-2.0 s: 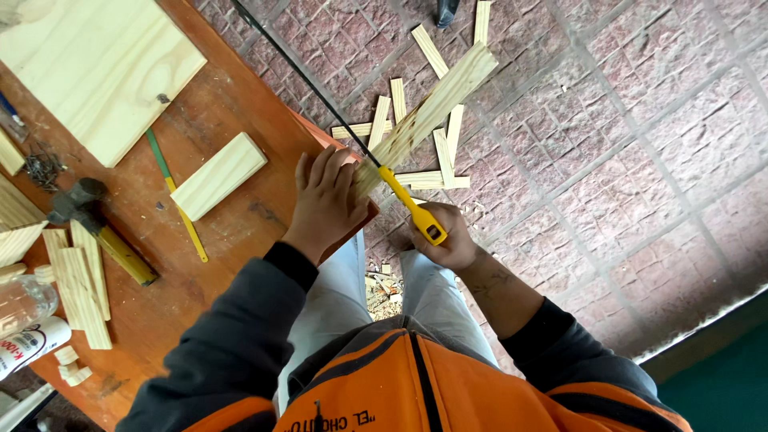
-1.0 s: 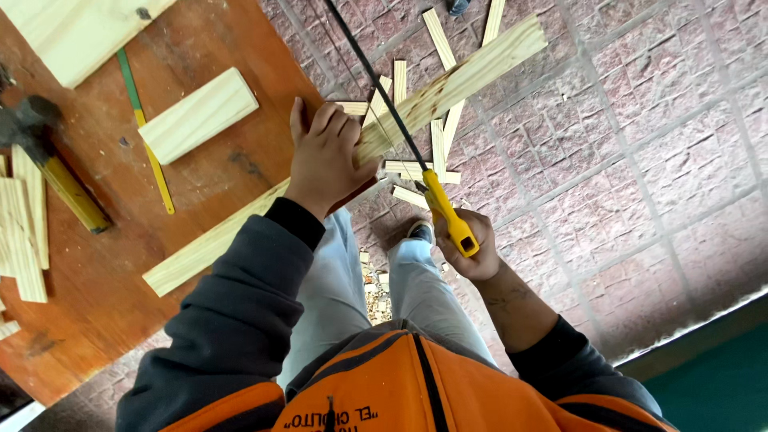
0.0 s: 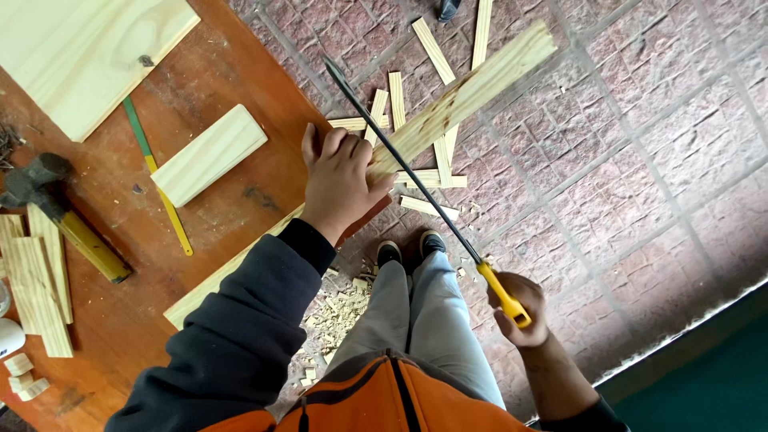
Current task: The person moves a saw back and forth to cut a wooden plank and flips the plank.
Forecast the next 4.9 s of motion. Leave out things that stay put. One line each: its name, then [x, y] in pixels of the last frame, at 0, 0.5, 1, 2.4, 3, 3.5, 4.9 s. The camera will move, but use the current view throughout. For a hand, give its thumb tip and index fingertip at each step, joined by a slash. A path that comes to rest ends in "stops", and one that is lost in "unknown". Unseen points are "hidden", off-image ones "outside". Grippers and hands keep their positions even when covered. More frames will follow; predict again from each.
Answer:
hacksaw with yellow handle: [440, 212] [397, 122] [455, 210] [422, 155] [442, 187] [446, 152] [423, 117]
left hand: [394, 179]/[365, 166] [393, 174]/[364, 161] [392, 164]/[365, 161] stops
right hand: [493, 311]/[494, 309] [440, 218]/[441, 225] [514, 313]/[511, 313] [456, 258]/[460, 261] [492, 291]/[496, 292] [468, 264]/[467, 267] [451, 233]/[456, 248]

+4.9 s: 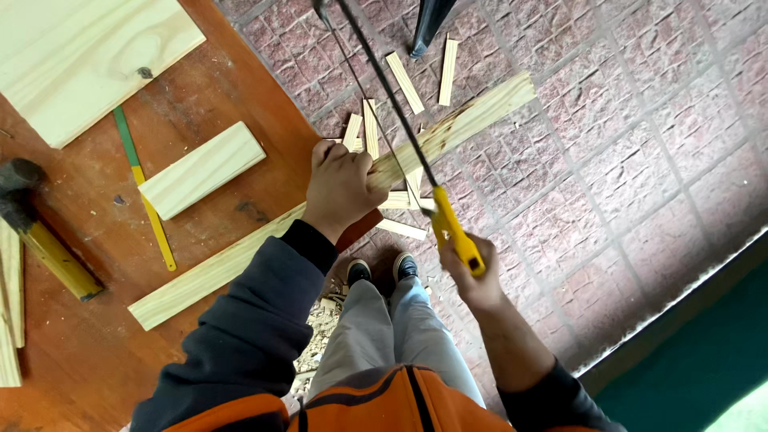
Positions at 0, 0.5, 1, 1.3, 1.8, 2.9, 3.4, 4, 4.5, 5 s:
hacksaw with yellow handle: [418, 149] [408, 138] [404, 115] [394, 118] [375, 162] [395, 176] [365, 157] [370, 162] [376, 154] [409, 204]
long narrow wooden plank: [379, 173] [380, 177] [377, 174] [378, 173] [362, 205] [356, 185] [355, 191] [358, 186] stops
left hand: [381, 188]/[363, 179] [382, 190]/[362, 179] [383, 191]/[361, 178] [388, 187]/[367, 168] [371, 217]/[345, 198] [363, 201]/[341, 183] [362, 205]/[341, 186] [360, 202]/[344, 187] [362, 203]/[346, 185] [368, 198]/[350, 181]
right hand: [441, 253]/[445, 267] [441, 232]/[442, 247] [432, 221]/[435, 235] [436, 221]/[439, 235] [412, 253]/[416, 255] [444, 266]/[449, 280] [412, 250]/[419, 262] [418, 257]/[422, 264] [425, 264]/[429, 271] [454, 293]/[460, 303]

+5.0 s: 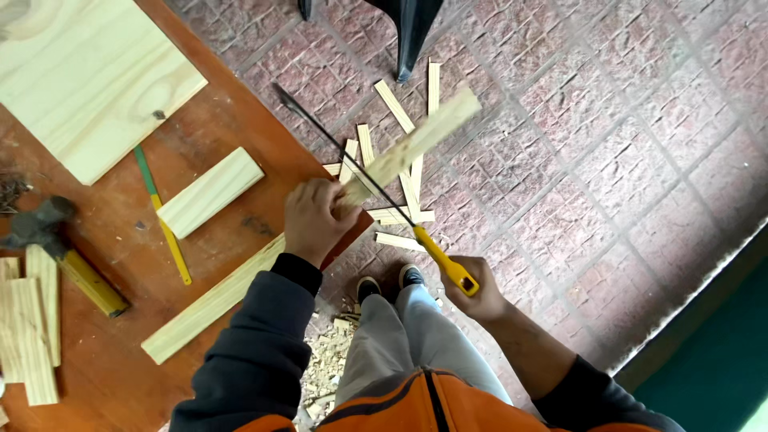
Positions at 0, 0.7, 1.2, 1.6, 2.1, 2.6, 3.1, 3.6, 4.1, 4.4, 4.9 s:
hacksaw with yellow handle: [394, 205] [378, 193] [404, 203] [406, 207] [418, 222] [348, 137] [435, 240] [458, 152] [466, 122] [431, 146] [397, 199]
left hand: [359, 205]/[341, 191] [353, 201]/[340, 190] [350, 198]/[334, 183] [351, 202]/[339, 186] [353, 201]/[339, 186] [352, 203]/[338, 185] [357, 204]/[344, 185] [352, 214]/[334, 188] [344, 213]/[340, 203] [366, 214]/[353, 188] [364, 218]/[346, 194]
right hand: [441, 282]/[448, 291] [428, 266]/[434, 274] [459, 280]/[466, 290] [450, 279]/[462, 295] [464, 300]/[472, 310] [393, 226]/[398, 233] [480, 316]/[481, 317] [466, 231]/[471, 239] [496, 224]/[499, 237] [480, 239]/[485, 249] [445, 266]/[449, 272]

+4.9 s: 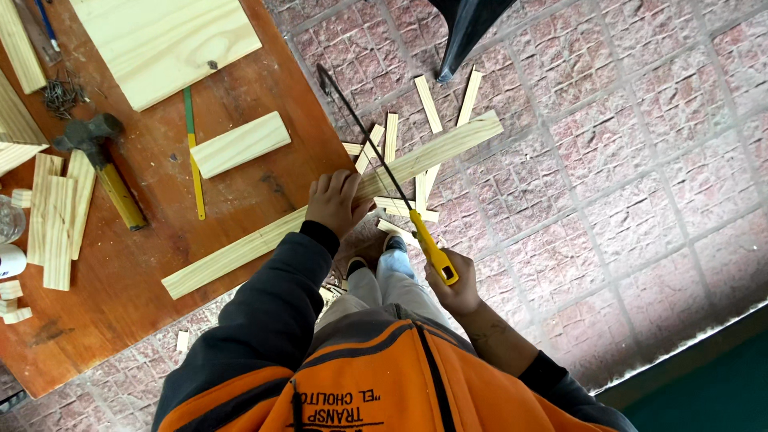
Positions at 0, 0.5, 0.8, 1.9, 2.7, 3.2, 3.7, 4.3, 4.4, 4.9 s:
hacksaw with yellow handle: [401, 193] [400, 202] [404, 226] [393, 168] [397, 192] [409, 204] [382, 185] [368, 136] [382, 168] [361, 131]
right hand: [427, 263]/[430, 269] [418, 274]/[419, 279] [426, 301]/[430, 309] [407, 251]/[407, 257] [413, 269]/[415, 275] [425, 278]/[424, 290] [415, 255]/[419, 262] [401, 217]/[403, 225] [415, 242]/[418, 249] [376, 192]/[386, 193]

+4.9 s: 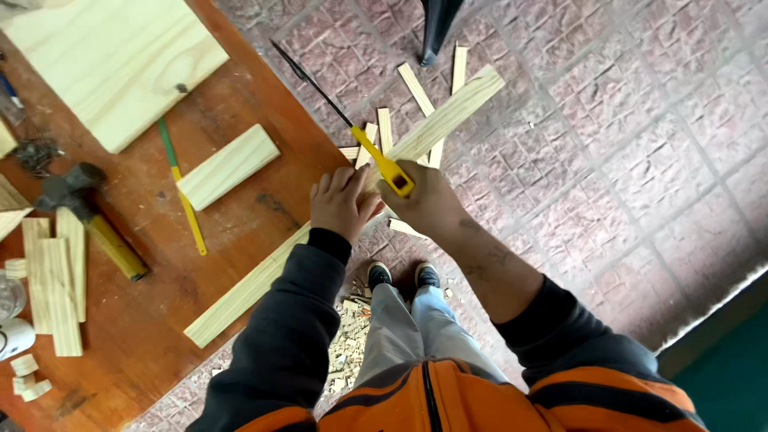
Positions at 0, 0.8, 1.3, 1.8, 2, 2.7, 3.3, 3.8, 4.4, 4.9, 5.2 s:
hacksaw with yellow handle: [353, 127] [385, 156] [383, 142] [357, 132] [388, 148] [367, 132] [386, 146] [350, 130] [350, 135] [369, 164] [326, 103]
long narrow wooden plank: [372, 180] [361, 202] [368, 192] [368, 194] [368, 195] [368, 189] [370, 189] [349, 187] [352, 183] stops
left hand: [376, 196]/[364, 168] [357, 217]/[350, 183] [361, 223]/[361, 185] [359, 220]/[363, 189] [360, 223]/[365, 192] [359, 223]/[364, 190] [360, 220]/[363, 189] [347, 211]/[334, 180] [348, 204]/[341, 171] stops
right hand: [383, 191]/[395, 190] [425, 219]/[426, 187] [422, 207]/[422, 178] [400, 191]/[388, 162] [435, 222]/[424, 191] [409, 194]/[400, 167] [439, 213]/[429, 192] [393, 201]/[384, 173] [398, 205]/[383, 170] [426, 236]/[404, 211] [372, 166]/[355, 142]

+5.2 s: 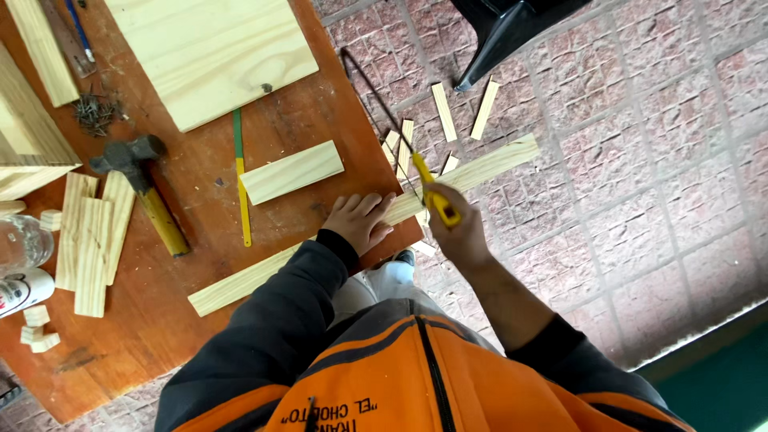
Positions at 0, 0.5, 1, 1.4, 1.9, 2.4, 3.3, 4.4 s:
hacksaw with yellow handle: [409, 148] [440, 207] [454, 230] [453, 214] [420, 153] [424, 151] [441, 216] [437, 212]
right hand: [436, 213]/[427, 189] [467, 283]/[461, 255] [489, 308]/[483, 279] [486, 287]/[474, 259] [446, 219]/[435, 195] [445, 209]/[447, 170] [461, 297]/[458, 304] [460, 282]/[459, 296]

